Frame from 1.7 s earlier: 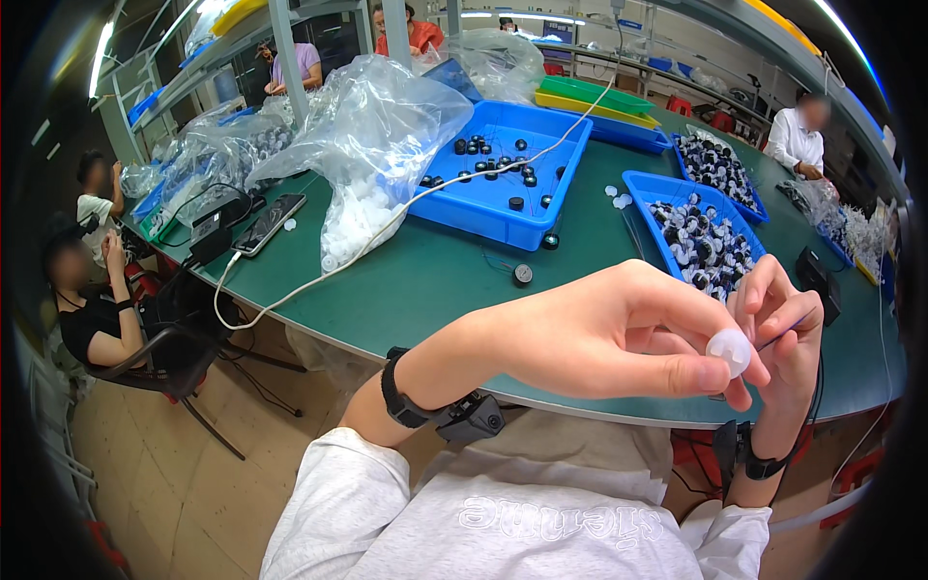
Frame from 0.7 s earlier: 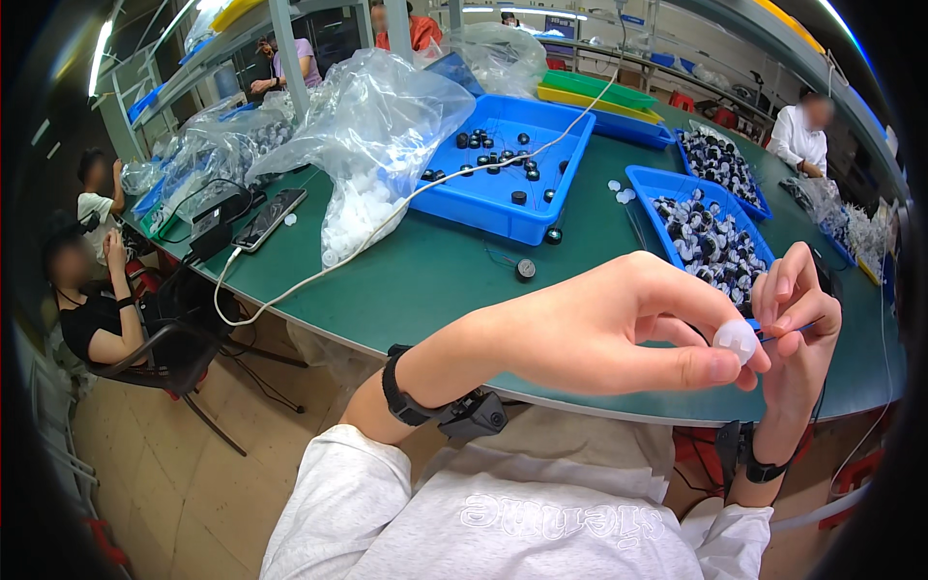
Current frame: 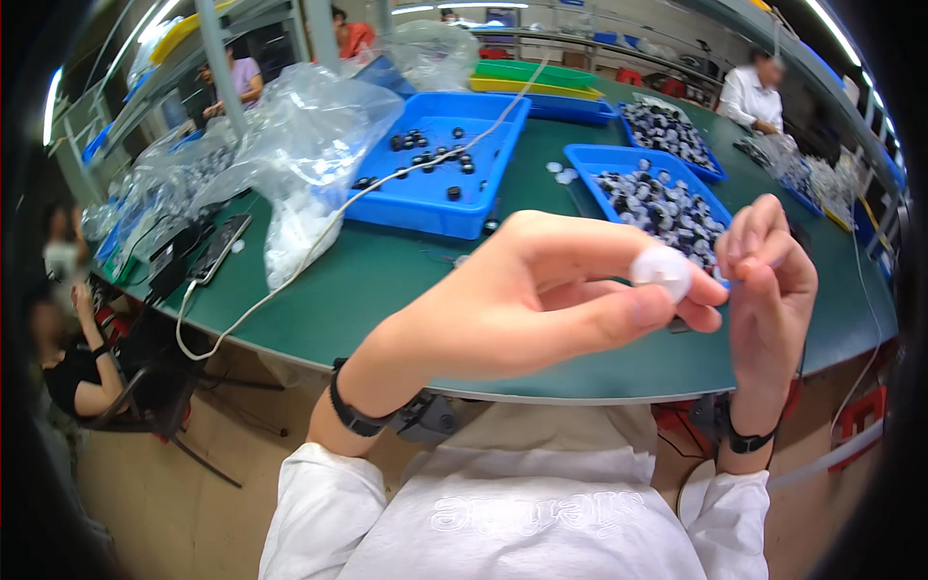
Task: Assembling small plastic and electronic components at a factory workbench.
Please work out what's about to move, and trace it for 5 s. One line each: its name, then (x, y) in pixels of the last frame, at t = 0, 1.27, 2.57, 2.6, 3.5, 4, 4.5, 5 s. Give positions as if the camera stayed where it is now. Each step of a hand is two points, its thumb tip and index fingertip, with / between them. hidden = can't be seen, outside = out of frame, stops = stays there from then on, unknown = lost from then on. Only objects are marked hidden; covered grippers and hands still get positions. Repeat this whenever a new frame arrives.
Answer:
white plastic cap: (661, 274) (648, 279) (641, 291) (641, 291) (665, 286) (673, 323) stops
black round component with wires: (677, 323) hidden (710, 334) (707, 337) (698, 382) (706, 427) (712, 433) (701, 427)
left hand: (674, 303)/(695, 292) (662, 297)/(679, 312) (665, 318)/(673, 287) (667, 315)/(672, 285) (680, 310)/(665, 230) (664, 363)/(675, 287) (684, 330)/(675, 293) (680, 317)/(675, 298)
right hand: (739, 274)/(746, 282) (753, 285)/(723, 253) (769, 274)/(748, 275) (763, 277)/(744, 279) (709, 325)/(701, 338) (698, 385)/(704, 389) (706, 383)/(704, 392) (695, 374)/(690, 388)

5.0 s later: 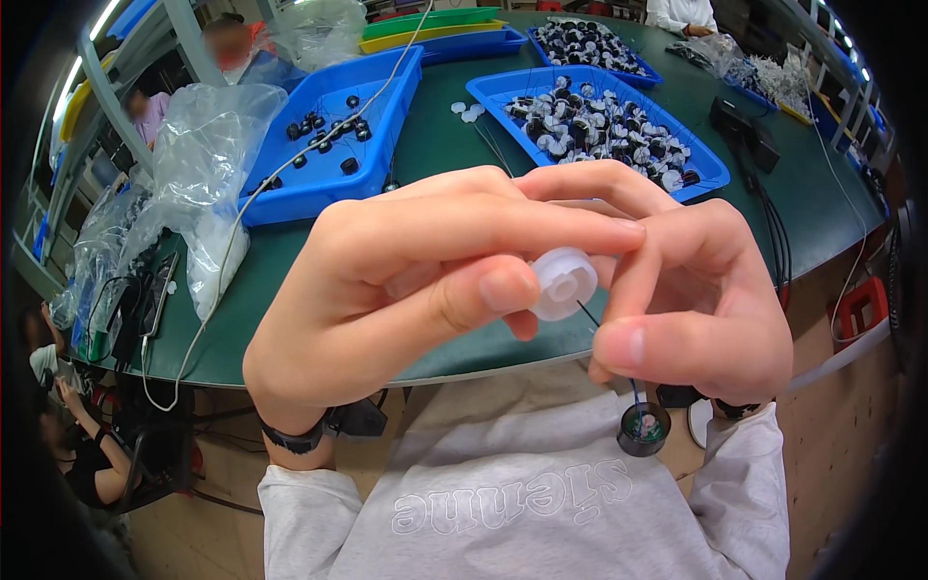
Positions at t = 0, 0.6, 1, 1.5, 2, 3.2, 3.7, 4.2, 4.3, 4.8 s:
black round component with wires: (644, 429) (641, 418) (639, 408) (647, 401) (632, 405) (668, 341) (668, 326) (669, 336) (668, 327) (664, 344)
left hand: (541, 286)/(581, 232) (544, 269)/(572, 232) (551, 265)/(573, 221) (544, 246)/(576, 219) (536, 266)/(571, 228) (559, 245)/(562, 230) (552, 254)/(559, 230) (557, 261)/(563, 236) (557, 254)/(562, 231) (558, 258)/(562, 240)
right hand: (623, 350)/(622, 368) (622, 343)/(602, 351) (615, 329)/(597, 339) (618, 329)/(607, 339) (594, 322)/(587, 330) (653, 232)/(635, 241) (645, 216)/(635, 223) (654, 231)/(613, 223) (655, 224)/(615, 218) (643, 234)/(624, 231)

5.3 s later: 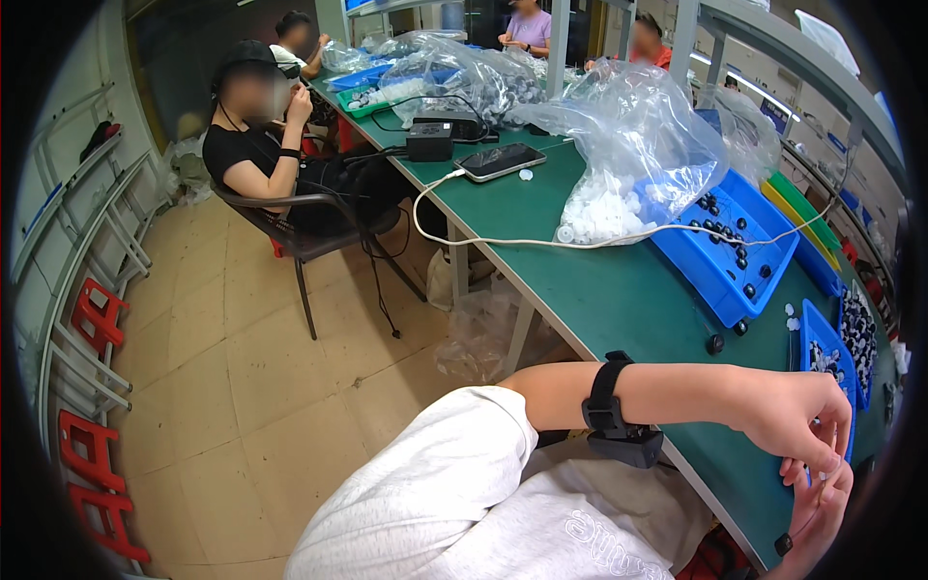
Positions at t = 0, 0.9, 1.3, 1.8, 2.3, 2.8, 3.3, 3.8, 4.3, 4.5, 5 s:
black round component with wires: (784, 544) (802, 530) (809, 530) (810, 533) (810, 533) (803, 534) (797, 527) (797, 517) (794, 527) (794, 526) (802, 517)
left hand: (825, 465)/(816, 462) (822, 475)/(827, 462) (836, 472)/(828, 455) (836, 477)/(827, 456) (836, 478)/(827, 459) (830, 486)/(826, 459) (832, 483)/(826, 457) (833, 479)/(824, 453) (829, 481)/(822, 460) (832, 478)/(822, 462) (837, 474)/(826, 457)
right hand: (828, 486)/(818, 486) (811, 510)/(805, 510) (810, 517)/(805, 520) (815, 514)/(804, 520) (814, 516)/(801, 523) (808, 516)/(798, 519) (802, 513)/(798, 511) (807, 499)/(802, 507) (804, 500)/(797, 509) (803, 502)/(796, 510) (811, 501)/(805, 505)

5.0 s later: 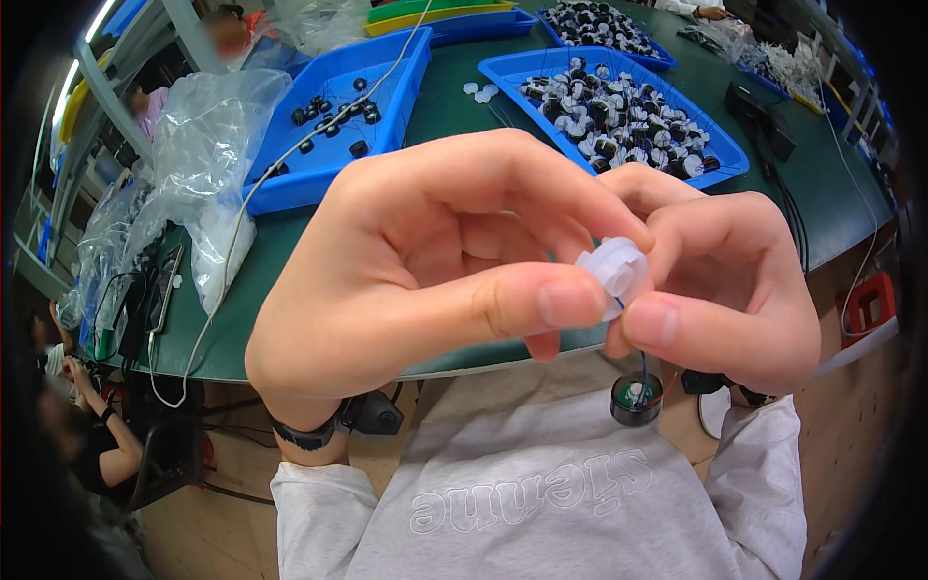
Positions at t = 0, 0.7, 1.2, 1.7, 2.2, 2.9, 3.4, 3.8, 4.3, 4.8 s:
white plastic cap: (615, 275) (619, 297) (603, 279) (595, 234) (592, 210) (539, 255) (481, 180) stops
black round component with wires: (637, 399) (658, 409) (629, 390) (623, 394) (633, 374) (526, 269) (480, 228) stops
left hand: (629, 294)/(606, 218) (627, 327)/(614, 235) (626, 328)/(588, 211) (600, 279)/(566, 182) (603, 239)/(572, 160) (536, 277)/(538, 223) (518, 496)/(562, 433) (363, 478)/(378, 431) (345, 434)/(341, 408) (330, 445)/(331, 413)
right hand: (647, 327)/(638, 343) (653, 349)/(639, 356) (642, 310)/(625, 326) (678, 334)/(605, 322) (652, 372)/(626, 353) (598, 292)/(608, 292) (639, 367)/(628, 338) (701, 423)/(710, 403) (706, 369)/(721, 353) (709, 381)/(706, 379)

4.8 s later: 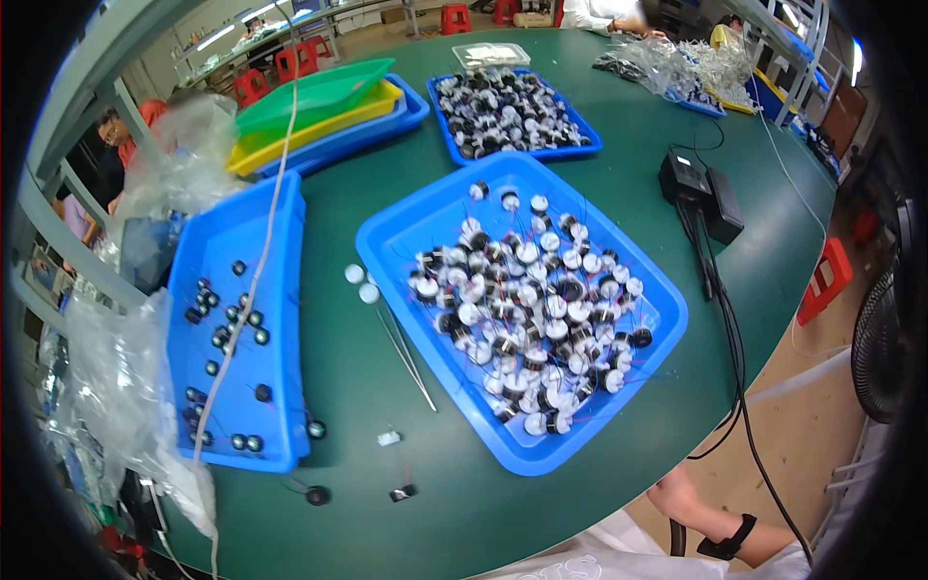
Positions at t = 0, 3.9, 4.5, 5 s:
clear bag of white caps: (133, 399) (117, 455) (126, 441) (126, 441)
left hand: outside/(330, 564) (81, 461)/(70, 433) unknown

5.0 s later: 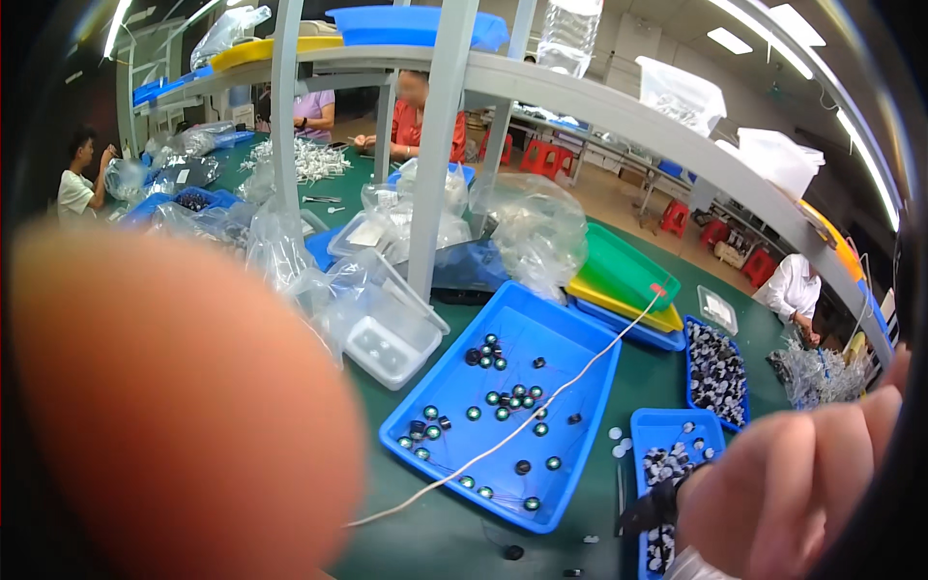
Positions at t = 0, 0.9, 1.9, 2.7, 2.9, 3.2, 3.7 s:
black plastic device with straps: (464, 296) (464, 296) (467, 266) (489, 577) (504, 576) outside outside
dark blue plastic pouch: (468, 265) (470, 238) hidden (477, 299) stops
right hand: (833, 412)/(818, 400) (478, 277)/(458, 256) (479, 290)/(476, 254) (503, 579)/(497, 541) outside/(523, 553) outside/(548, 569) outside

